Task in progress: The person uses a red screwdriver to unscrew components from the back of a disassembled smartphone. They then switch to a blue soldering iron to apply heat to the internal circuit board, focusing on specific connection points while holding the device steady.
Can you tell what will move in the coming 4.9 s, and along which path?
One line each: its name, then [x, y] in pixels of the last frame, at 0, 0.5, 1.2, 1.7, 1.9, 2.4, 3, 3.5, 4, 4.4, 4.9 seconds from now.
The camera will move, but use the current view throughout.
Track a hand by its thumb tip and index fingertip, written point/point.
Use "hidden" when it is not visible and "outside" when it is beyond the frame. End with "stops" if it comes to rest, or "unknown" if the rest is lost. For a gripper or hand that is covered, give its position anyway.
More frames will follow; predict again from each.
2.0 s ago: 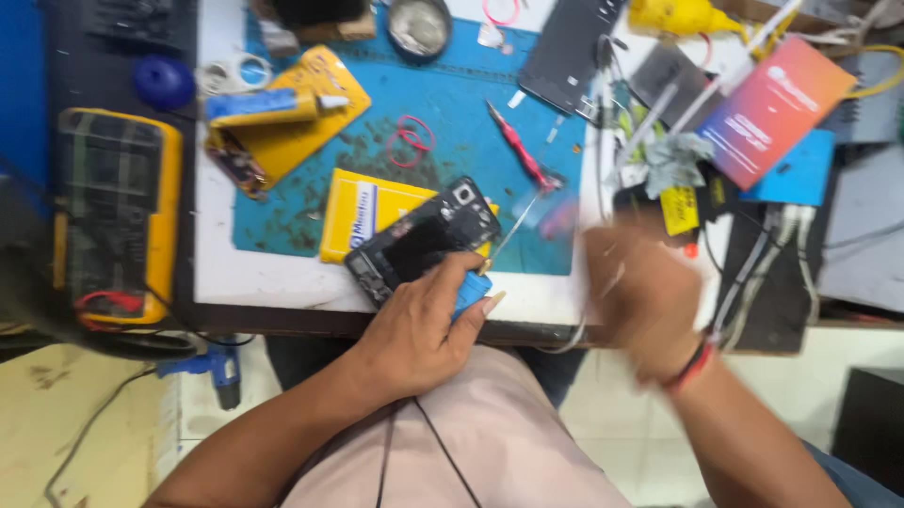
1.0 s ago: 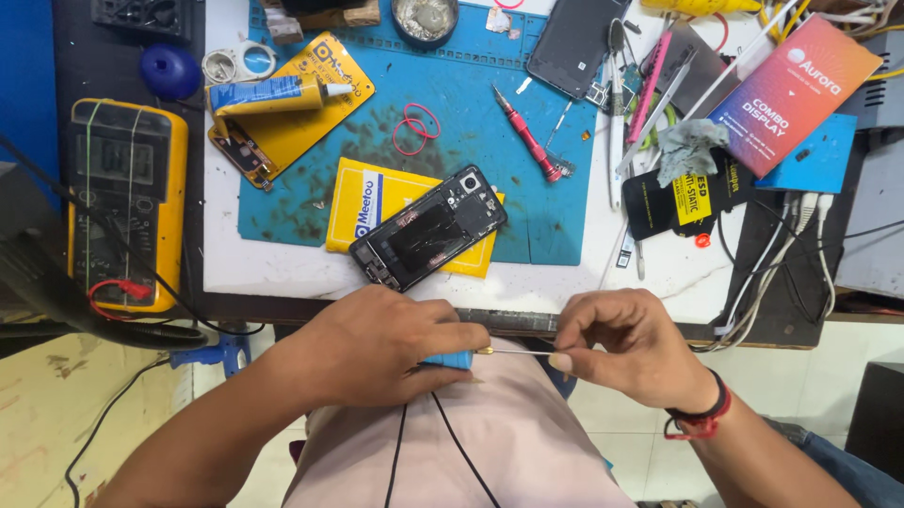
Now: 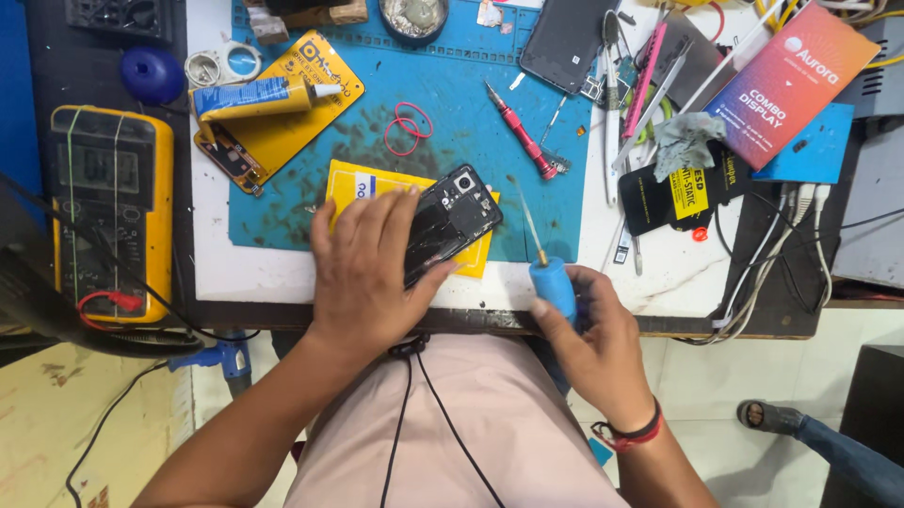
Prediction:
blue-handled tool with metal rod: [552, 285] [537, 292] [535, 284] [533, 278] [529, 276] [524, 272] [524, 271] [538, 292] [541, 296] [542, 299] [548, 300]
disassembled black smartphone: [431, 229] [403, 229] stops
left hand: [450, 267]/[411, 189] [441, 257]/[462, 207] [439, 254]/[461, 205] [438, 253]/[462, 205] [436, 253]/[462, 204] [438, 254]/[461, 205] [439, 254]/[462, 204] [438, 253]/[464, 202] [439, 251]/[462, 201] [443, 253]/[465, 204] [442, 254]/[470, 206]
right hand: [539, 304]/[559, 272] [521, 302]/[551, 272] [524, 294]/[547, 260] [522, 289]/[547, 257] [518, 289]/[540, 254] [513, 284]/[536, 249] [514, 283]/[534, 249] [526, 303]/[553, 276] [528, 305]/[555, 278] [527, 309]/[556, 280] [532, 308]/[564, 278]

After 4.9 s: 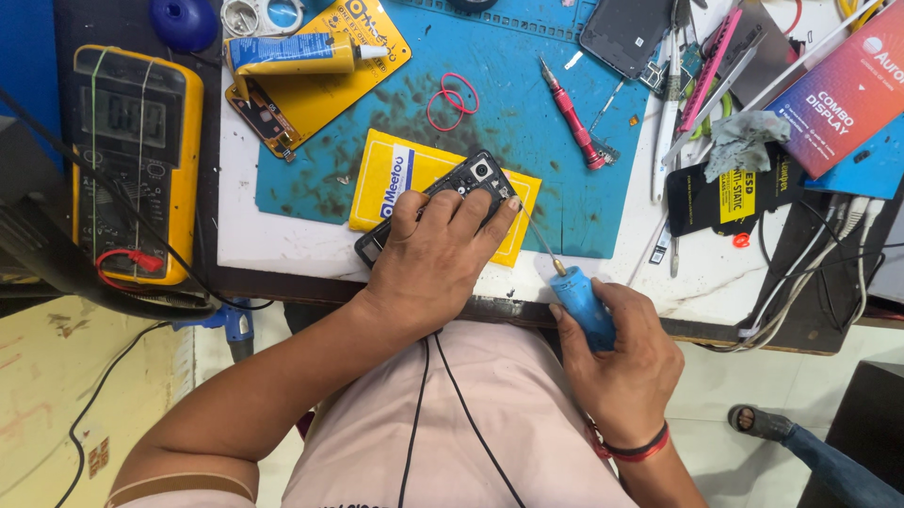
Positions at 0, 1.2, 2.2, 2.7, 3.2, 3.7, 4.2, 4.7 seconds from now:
blue-handled tool with metal rod: [579, 303] [567, 289] [562, 277] [561, 262] [599, 263] [583, 302] [579, 301] [572, 296]
disassembled black smartphone: [436, 212] [436, 213] [434, 213] [430, 212] [431, 218] [417, 176] stops
left hand: [473, 246]/[509, 198] [474, 247]/[510, 199] [473, 248]/[507, 200] [470, 246]/[503, 200] [446, 266]/[467, 185] [476, 270]/[465, 231] stops
right hand: [561, 310]/[599, 282] [551, 296]/[582, 272] [547, 285]/[579, 254] [546, 273]/[575, 243] [582, 275]/[612, 240] [562, 313]/[597, 281] [562, 313]/[593, 283] [554, 305]/[584, 277]

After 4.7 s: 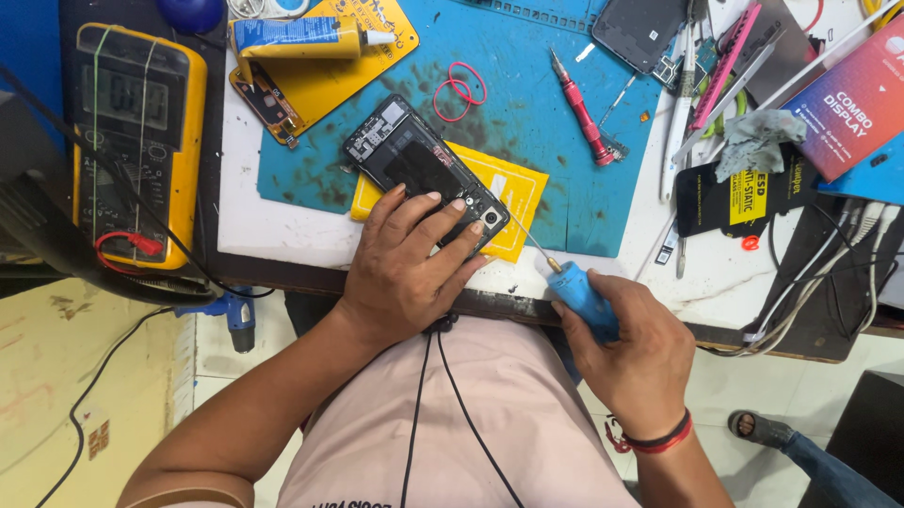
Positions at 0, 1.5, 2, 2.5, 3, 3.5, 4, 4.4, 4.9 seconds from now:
blue-handled tool with metal rod: [581, 298] [573, 279] [557, 269] [552, 265] [547, 260] [543, 255] [538, 250] [536, 248] [542, 243]
disassembled black smartphone: [427, 172] [427, 175] [424, 175] [422, 175] [423, 175] [423, 175] [423, 176] [422, 176] [417, 192]
left hand: [481, 264]/[477, 229] [486, 266]/[476, 221] [498, 258]/[469, 185] [498, 256]/[468, 184] [496, 257]/[468, 185] [496, 259]/[467, 186] [495, 264]/[467, 185] [456, 229]/[456, 181] [444, 241]/[375, 134]
right hand: [561, 306]/[593, 279] [555, 288]/[585, 256] [545, 283]/[568, 246] [540, 282]/[561, 243] [538, 280]/[557, 236] [530, 275]/[551, 234] [525, 269]/[546, 227] [523, 267]/[544, 225] [523, 257]/[553, 219]

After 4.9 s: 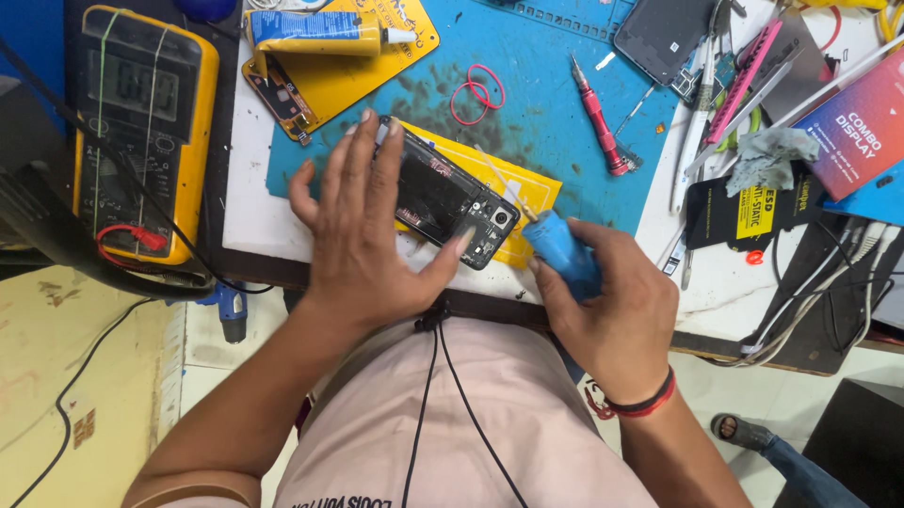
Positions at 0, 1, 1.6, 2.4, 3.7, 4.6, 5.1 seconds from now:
blue-handled tool with metal rod: [559, 250] [579, 290] [549, 307] [523, 304] [560, 257] [553, 200] [598, 215]
disassembled black smartphone: [435, 193] [500, 204] [505, 206] [508, 196] [431, 217] [463, 214] [507, 187]
left hand: [460, 244]/[396, 131] [476, 266]/[437, 226] [477, 268]/[436, 234] [481, 269]/[417, 201] [436, 272]/[438, 260] [425, 242]/[412, 177] [451, 220]/[448, 149]
right hand: [539, 263]/[572, 227] [559, 303]/[597, 267] [530, 322]/[564, 288] [501, 318]/[535, 284] [542, 277]/[566, 240] [538, 217]/[550, 182] [573, 228]/[605, 200]

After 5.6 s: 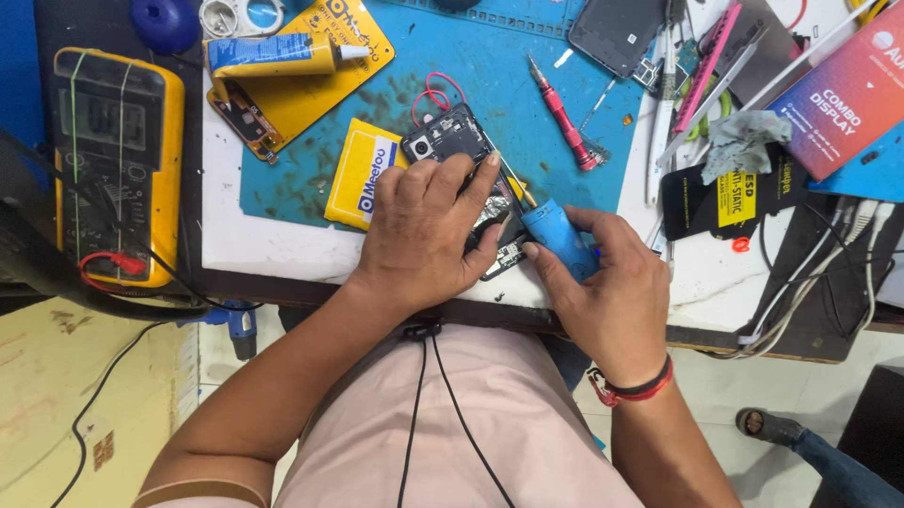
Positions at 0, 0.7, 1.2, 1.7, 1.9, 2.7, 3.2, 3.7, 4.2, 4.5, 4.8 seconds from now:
right hand: [530, 249]/[568, 216] [531, 246]/[569, 215] [531, 250]/[571, 219] [533, 253]/[572, 220] [535, 253]/[574, 220] [546, 260]/[581, 223] [548, 263]/[585, 225] [543, 263]/[581, 229] [539, 258]/[577, 223] [538, 252]/[574, 215] [535, 247]/[573, 211]

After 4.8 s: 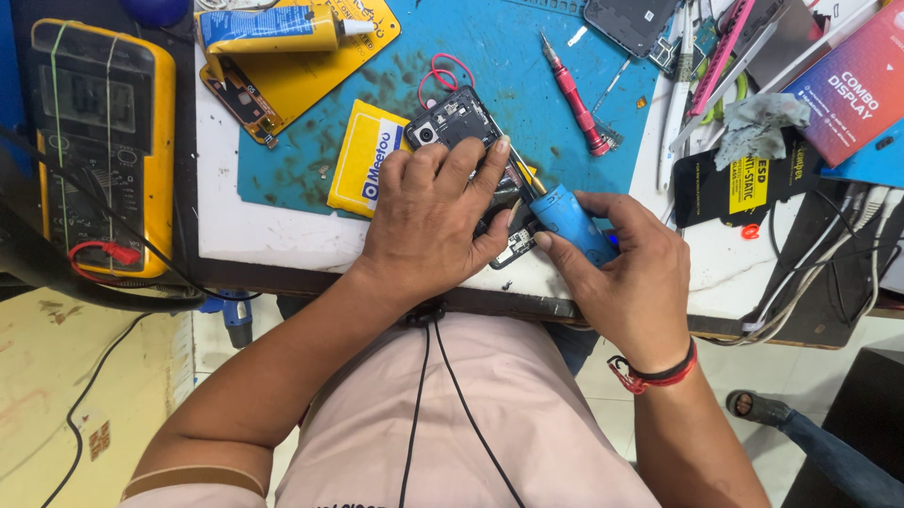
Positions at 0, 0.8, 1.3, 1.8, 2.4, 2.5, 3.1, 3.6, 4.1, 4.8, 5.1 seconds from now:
blue-handled tool with metal rod: [568, 223] [562, 215] [563, 213] [589, 284] [590, 382] [587, 380] [525, 242] [579, 250] [592, 224] [602, 254] [603, 298]
disassembled black smartphone: [473, 177] [473, 177] [473, 178] [481, 176] [481, 176] [481, 176] [481, 183] [518, 178] [503, 153] [475, 127] [476, 124]
flat yellow Meetoo box: [427, 174] [427, 174] [427, 174] [427, 174] [427, 174] [427, 174] [430, 181] [473, 153] [488, 115] stops
right hand: [542, 239]/[582, 201] [536, 234]/[576, 194] [537, 232]/[578, 194] [576, 310]/[588, 265] [599, 423]/[569, 359] [602, 419]/[574, 359] [480, 275]/[558, 191] [519, 256]/[592, 195] [554, 235]/[597, 194] [579, 271]/[615, 225] [576, 308]/[614, 278]

